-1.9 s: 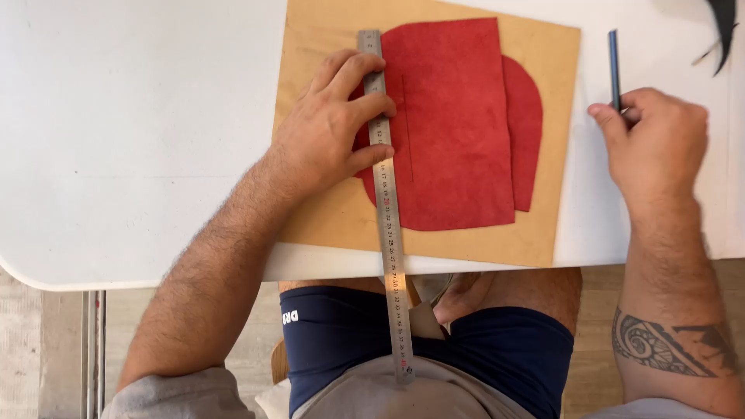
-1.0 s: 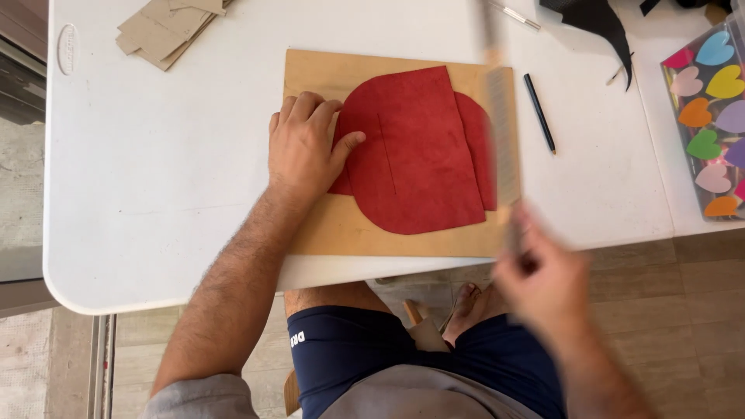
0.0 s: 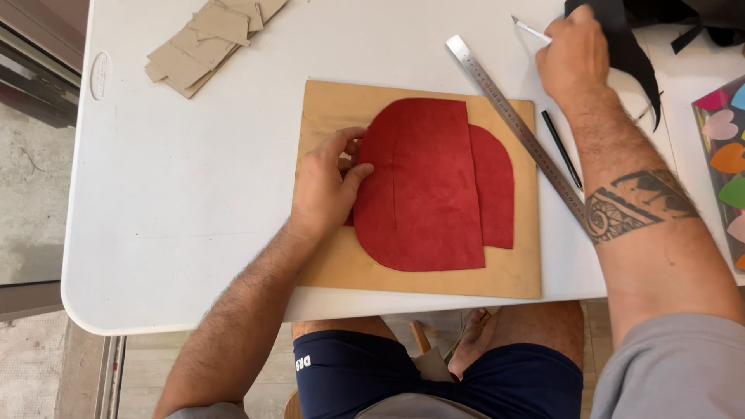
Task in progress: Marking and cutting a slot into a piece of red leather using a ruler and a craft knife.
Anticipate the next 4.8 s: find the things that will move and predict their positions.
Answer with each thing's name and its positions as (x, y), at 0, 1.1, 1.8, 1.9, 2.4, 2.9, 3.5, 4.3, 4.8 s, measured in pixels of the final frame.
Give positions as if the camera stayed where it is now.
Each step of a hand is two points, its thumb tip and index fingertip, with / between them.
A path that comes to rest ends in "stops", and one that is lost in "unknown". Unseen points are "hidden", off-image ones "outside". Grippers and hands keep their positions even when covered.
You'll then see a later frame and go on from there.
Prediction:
steel ruler: (524, 136) (524, 136) (524, 136) (524, 136) (524, 136) (555, 162) (559, 156) (646, 130) (535, 164)
silver craft knife: (544, 36) (471, 76) (488, 131) (475, 179) (572, 174) (590, 212) (612, 218) (687, 219) (677, 290)
red leather piece with marked line: (420, 186) (379, 251) (397, 252) (397, 249) (419, 221) (416, 219) (416, 221) (398, 220) (381, 216)
plain red leather piece: (494, 189) (441, 148) (454, 100) (466, 114) stops
left hand: (364, 170)/(364, 134) (363, 193)/(378, 180) (402, 188)/(405, 173) (403, 188)/(407, 174) (360, 170)/(377, 158) (355, 164)/(373, 152) (336, 176)/(352, 170) (324, 170)/(346, 166) (321, 156)/(340, 142)
right hand: (554, 44)/(550, 33) (468, 105)/(480, 97) (472, 156)/(496, 159) (450, 195)/(477, 198) (550, 171)/(565, 176) (569, 208)/(596, 204) (599, 218)/(617, 231) (681, 212)/(702, 231) (619, 261)/(650, 286)

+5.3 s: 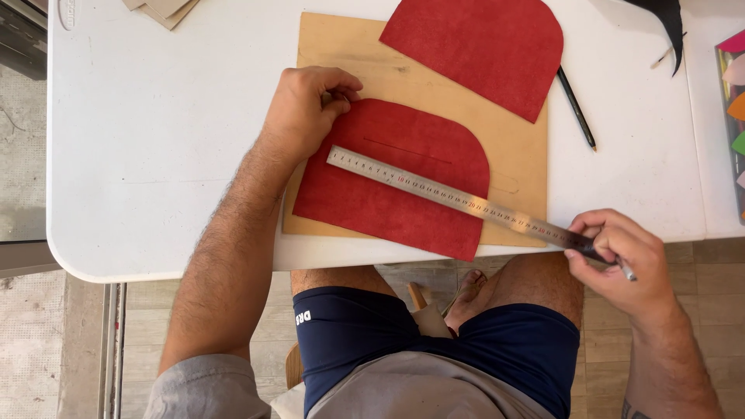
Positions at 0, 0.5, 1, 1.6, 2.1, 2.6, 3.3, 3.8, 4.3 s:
steel ruler: (471, 205) (474, 206) (475, 208) (409, 223) (425, 234) (416, 214) (397, 224) stops
silver craft knife: (623, 265) (602, 287) (598, 292) (508, 348) (516, 340) (470, 335) (444, 347) (447, 348) (452, 347)
red leather piece with marked line: (395, 177) (399, 176) (400, 177) (369, 164) (372, 162) (385, 142) stops
left hand: (337, 105)/(358, 90) (359, 101)/(368, 97) (410, 237)/(415, 238) (325, 209)/(345, 209) (392, 196)/(356, 115) (396, 172)/(381, 82) (373, 151)/(386, 107) stops
right hand: (571, 251)/(614, 266) (561, 266)/(600, 286) (558, 270)/(598, 293) (451, 340)/(496, 351) (461, 331)/(498, 345) (422, 318)/(458, 337) (396, 324)/(431, 342) stops

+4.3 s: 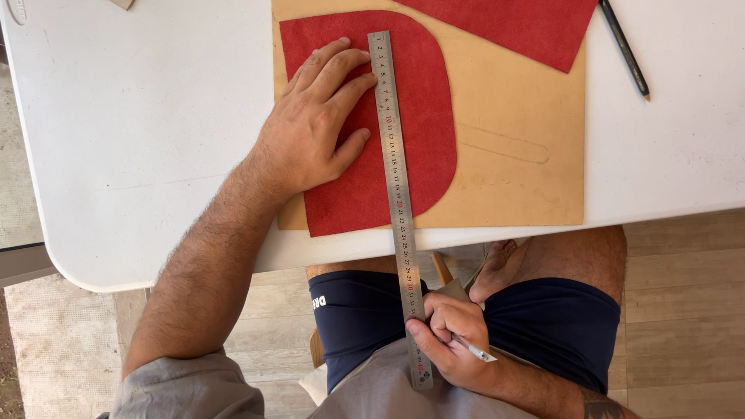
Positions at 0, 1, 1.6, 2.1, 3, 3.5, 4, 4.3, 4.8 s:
steel ruler: (400, 214) (400, 214) (401, 211) (399, 216) (384, 124) (384, 121) stops
silver craft knife: (468, 346) (466, 342) (485, 311) (463, 355) (462, 288) (423, 321) (421, 318) (429, 309) (440, 307)
left hand: (364, 130)/(375, 76) (363, 129)/(376, 77) (400, 170)/(375, 72) (401, 174)/(374, 75) (395, 182)/(367, 71) (395, 175)/(370, 79) stops
right hand: (411, 321)/(451, 340) (412, 320)/(451, 337) (444, 305)/(465, 299) (415, 361)/(457, 360) (418, 269)/(457, 282) (396, 302)/(440, 308) (400, 296)/(440, 304) (398, 299)/(448, 297) (402, 290)/(451, 300)

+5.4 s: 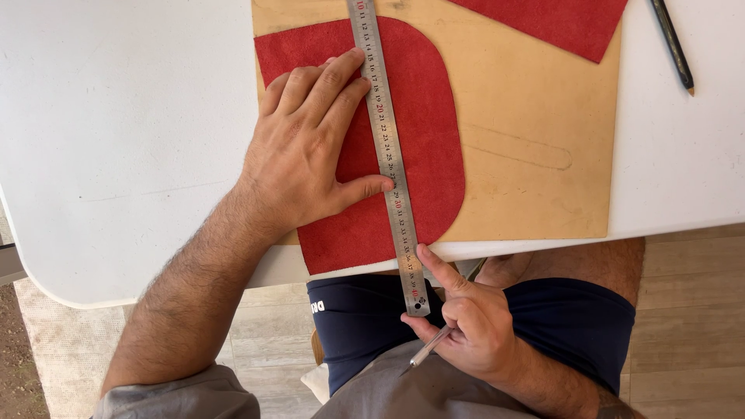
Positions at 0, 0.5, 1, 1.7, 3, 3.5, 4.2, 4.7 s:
silver craft knife: (443, 332) (445, 333) (585, 190) (492, 52) (459, 46) (459, 47) (454, 53) (454, 51)
right hand: (401, 311)/(457, 326) (399, 326)/(460, 325) (568, 227)/(573, 233) (441, 41)/(426, 39) (405, 55)/(404, 71) (405, 56)/(404, 71) (399, 62)/(403, 73) (400, 61)/(406, 73)

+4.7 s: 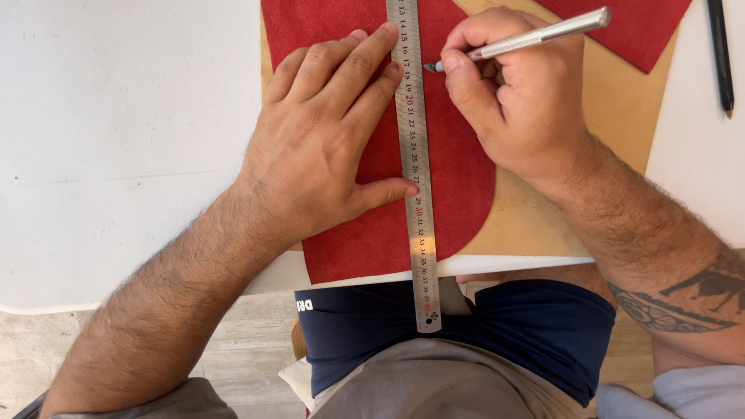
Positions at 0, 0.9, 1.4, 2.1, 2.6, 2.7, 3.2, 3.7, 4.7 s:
silver craft knife: (518, 42) (473, 41) (450, 40) (457, 30) (449, 23) (453, 24) (486, 52) (486, 69) (497, 104)
left hand: (420, 198)/(395, 70) (425, 198)/(396, 66) (422, 196)/(397, 64) (419, 198)/(398, 63) (420, 202)/(397, 64) (419, 200)/(402, 74) stops

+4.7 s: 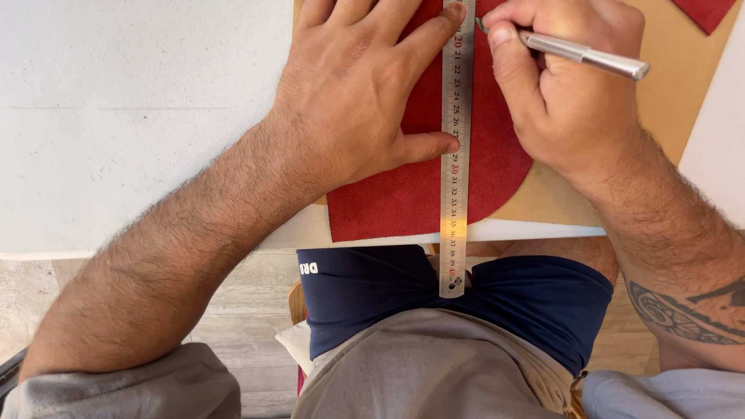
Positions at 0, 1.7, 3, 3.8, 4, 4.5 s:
silver craft knife: (561, 48) (538, 190) (511, 247) (608, 4) (602, 4) (596, 0)
right hand: (501, 17)/(494, 25) (492, 148)/(488, 144) (472, 207)/(476, 194) outside outside outside/(500, 1)

